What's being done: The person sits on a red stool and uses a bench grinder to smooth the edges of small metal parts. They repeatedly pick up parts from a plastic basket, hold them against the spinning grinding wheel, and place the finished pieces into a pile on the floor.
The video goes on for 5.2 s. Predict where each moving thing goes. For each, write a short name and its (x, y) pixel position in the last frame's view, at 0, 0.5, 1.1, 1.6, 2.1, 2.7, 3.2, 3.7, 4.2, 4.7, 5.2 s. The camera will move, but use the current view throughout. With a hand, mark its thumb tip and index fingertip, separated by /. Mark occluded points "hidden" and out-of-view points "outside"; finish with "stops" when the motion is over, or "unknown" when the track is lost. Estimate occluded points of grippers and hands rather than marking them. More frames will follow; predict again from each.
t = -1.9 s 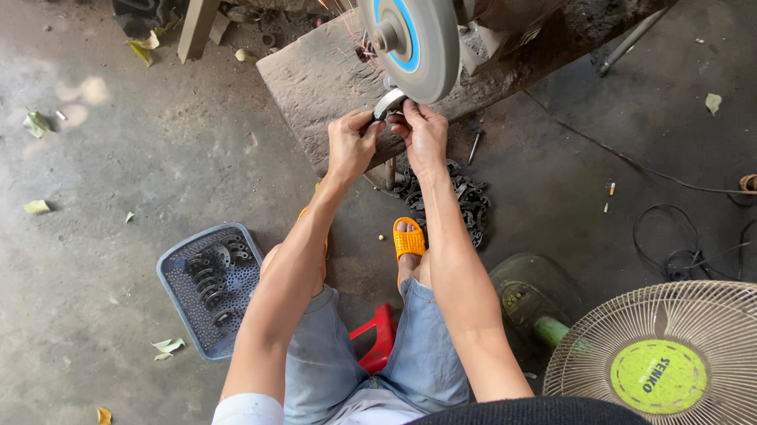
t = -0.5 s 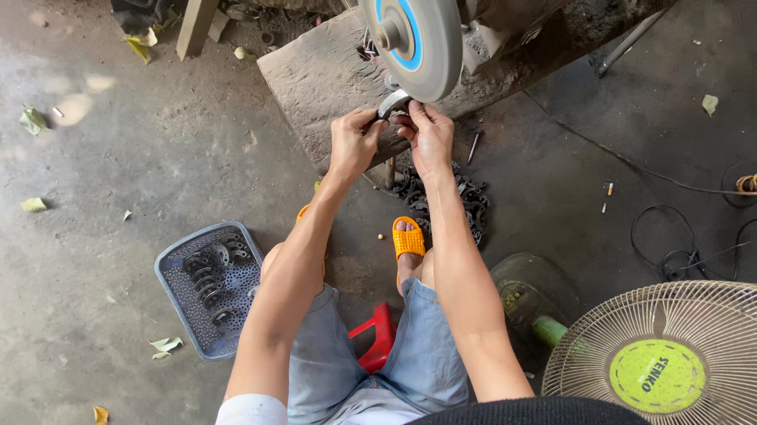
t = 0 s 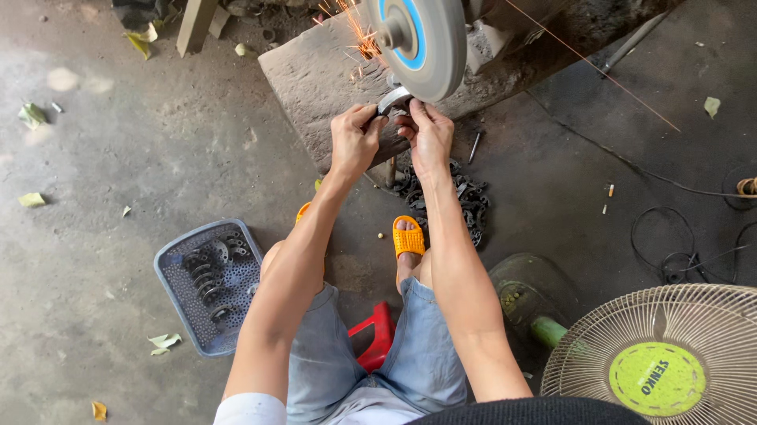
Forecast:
left hand: (382, 117)/(382, 115) (380, 110)/(378, 113) (364, 115)/(361, 115) (400, 121)/(401, 120) (387, 115)/(388, 113) (387, 114)/(387, 110) (372, 123)/(372, 112) (377, 118)/(377, 108) (379, 114)/(381, 111) (374, 111)/(373, 105) (397, 115)/(396, 114)
right hand: (414, 99)/(407, 97) (412, 98)/(405, 96) (395, 101)/(387, 98) (430, 98)/(424, 96) (419, 97)/(413, 97) (419, 95)/(412, 96) (402, 106)/(396, 103) (408, 98)/(402, 97) (410, 95)/(404, 98) (404, 97)/(399, 97) (429, 104)/(423, 103)

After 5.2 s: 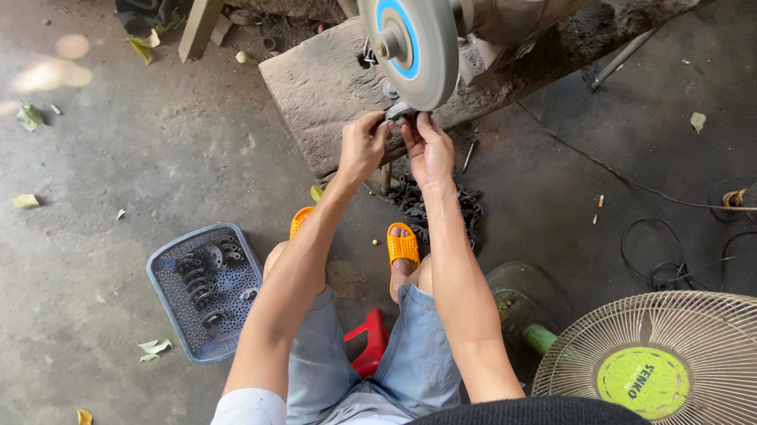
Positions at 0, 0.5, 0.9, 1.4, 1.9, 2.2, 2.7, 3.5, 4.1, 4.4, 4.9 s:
curved metal part: (400, 111) (405, 110) (403, 110) (406, 112) (403, 115) (422, 115) (416, 113) (401, 111) (409, 108) (420, 113) (384, 107)
left hand: (393, 121)/(391, 121) (398, 115)/(398, 112) (398, 119)/(397, 112) (398, 120)/(397, 112) (387, 121)/(387, 115) (414, 112)/(417, 113) (411, 114)/(413, 110) (387, 122)/(388, 115) (403, 117)/(406, 112) (413, 109)/(416, 106) (372, 125)/(372, 122)
right hand: (423, 112)/(418, 111) (429, 106)/(422, 106) (428, 106)/(421, 105) (431, 105)/(423, 104) (422, 117)/(416, 117) (449, 107)/(442, 107) (444, 105)/(434, 103) (418, 113)/(411, 113) (435, 105)/(427, 106) (447, 103)/(439, 103) (399, 107)/(393, 107)

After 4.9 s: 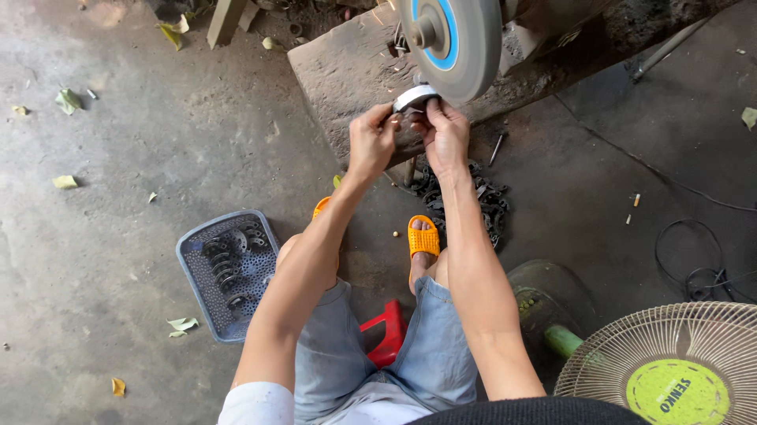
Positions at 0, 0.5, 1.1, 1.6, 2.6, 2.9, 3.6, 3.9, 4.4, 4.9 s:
curved metal part: (414, 97) (439, 103) (441, 100) (410, 93) (422, 97) (418, 97) (421, 98) (426, 99) (421, 95) (419, 103)
left hand: (400, 116)/(401, 112) (425, 104)/(427, 104) (435, 100)/(432, 106) (394, 110)/(396, 117) (409, 116)/(412, 121) (402, 117)/(406, 116) (405, 120)/(409, 116) (414, 113)/(416, 109) (408, 108)/(408, 102) (403, 113)/(402, 110)
right hand: (430, 97)/(423, 97) (462, 106)/(453, 104) (465, 101)/(455, 101) (428, 93)/(419, 95) (443, 98)/(437, 98) (435, 96)/(429, 98) (438, 99)/(431, 98) (446, 99)/(440, 98) (441, 98)/(435, 99) (433, 109)/(428, 106)

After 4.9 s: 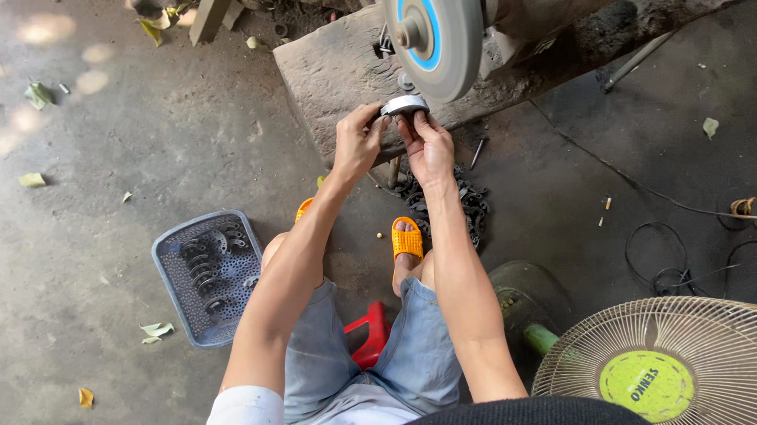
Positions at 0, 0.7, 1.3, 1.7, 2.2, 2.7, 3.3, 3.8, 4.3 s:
curved metal part: (405, 105) (415, 98) (400, 99) (425, 106) (418, 101) (424, 105) (412, 105) (417, 103) (426, 106)
left hand: (389, 114)/(388, 110) (407, 99)/(405, 105) (387, 103)/(387, 101) (418, 100)/(417, 99) (408, 97)/(409, 99) (419, 97)/(419, 101) (395, 116)/(395, 113) (403, 119)/(407, 119) (416, 103)/(418, 105)
right hand: (418, 111)/(413, 108) (432, 107)/(423, 104) (413, 107)/(407, 106) (442, 109)/(435, 111) (433, 107)/(425, 108) (442, 109)/(434, 112) (427, 111)/(421, 112) (437, 103)/(431, 104) (446, 110)/(437, 110)

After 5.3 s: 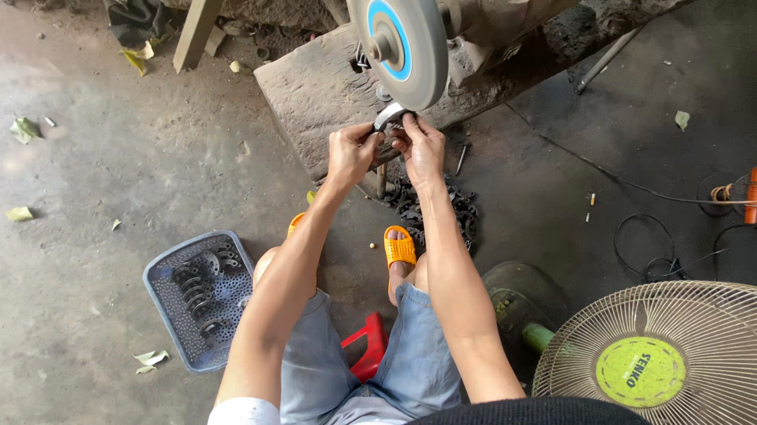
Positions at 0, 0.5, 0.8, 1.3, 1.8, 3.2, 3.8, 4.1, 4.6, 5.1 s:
curved metal part: (392, 114) (383, 109) (382, 111) (402, 116) (407, 113) (403, 114) (386, 127) (355, 170) (328, 272) (352, 257)
left hand: (376, 133)/(379, 125) (366, 130)/(369, 123) (371, 126)/(373, 122) (384, 124)/(387, 120) (393, 123)/(397, 129) (387, 120)/(390, 112) (368, 146)/(367, 141) (354, 203)/(351, 198) (337, 302)/(332, 289) (358, 302)/(357, 291)
right hand: (406, 115)/(401, 113) (397, 109)/(392, 108) (399, 111)/(394, 110) (415, 121)/(409, 121) (422, 113)/(414, 118) (421, 117)/(417, 116) (402, 125)/(398, 125) (362, 154)/(360, 159) (332, 250)/(325, 247) (362, 231)/(355, 236)

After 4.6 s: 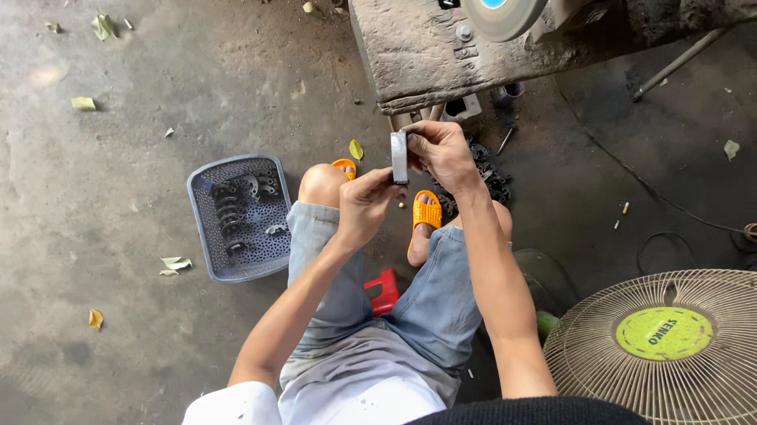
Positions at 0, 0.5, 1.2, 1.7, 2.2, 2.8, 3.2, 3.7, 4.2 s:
curved metal part: (399, 157) (419, 155) (481, 49) (472, 44) (475, 39) (449, 47) (477, 42) (472, 33) (467, 36)
left hand: (401, 187)/(402, 171) (422, 189)/(423, 178) (458, 68)/(463, 66) (454, 66)/(458, 68) (463, 45)/(463, 48) (431, 55)/(433, 48) (463, 48)/(464, 43) (464, 33)/(461, 43) (457, 49)/(458, 50)
right hand: (406, 138)/(398, 136) (429, 138)/(420, 144) (497, 51)/(499, 55) (495, 38)/(494, 42) (495, 47)/(493, 51) (464, 53)/(463, 51) (490, 55)/(487, 55) (488, 47)/(486, 49) (487, 40)/(486, 45)

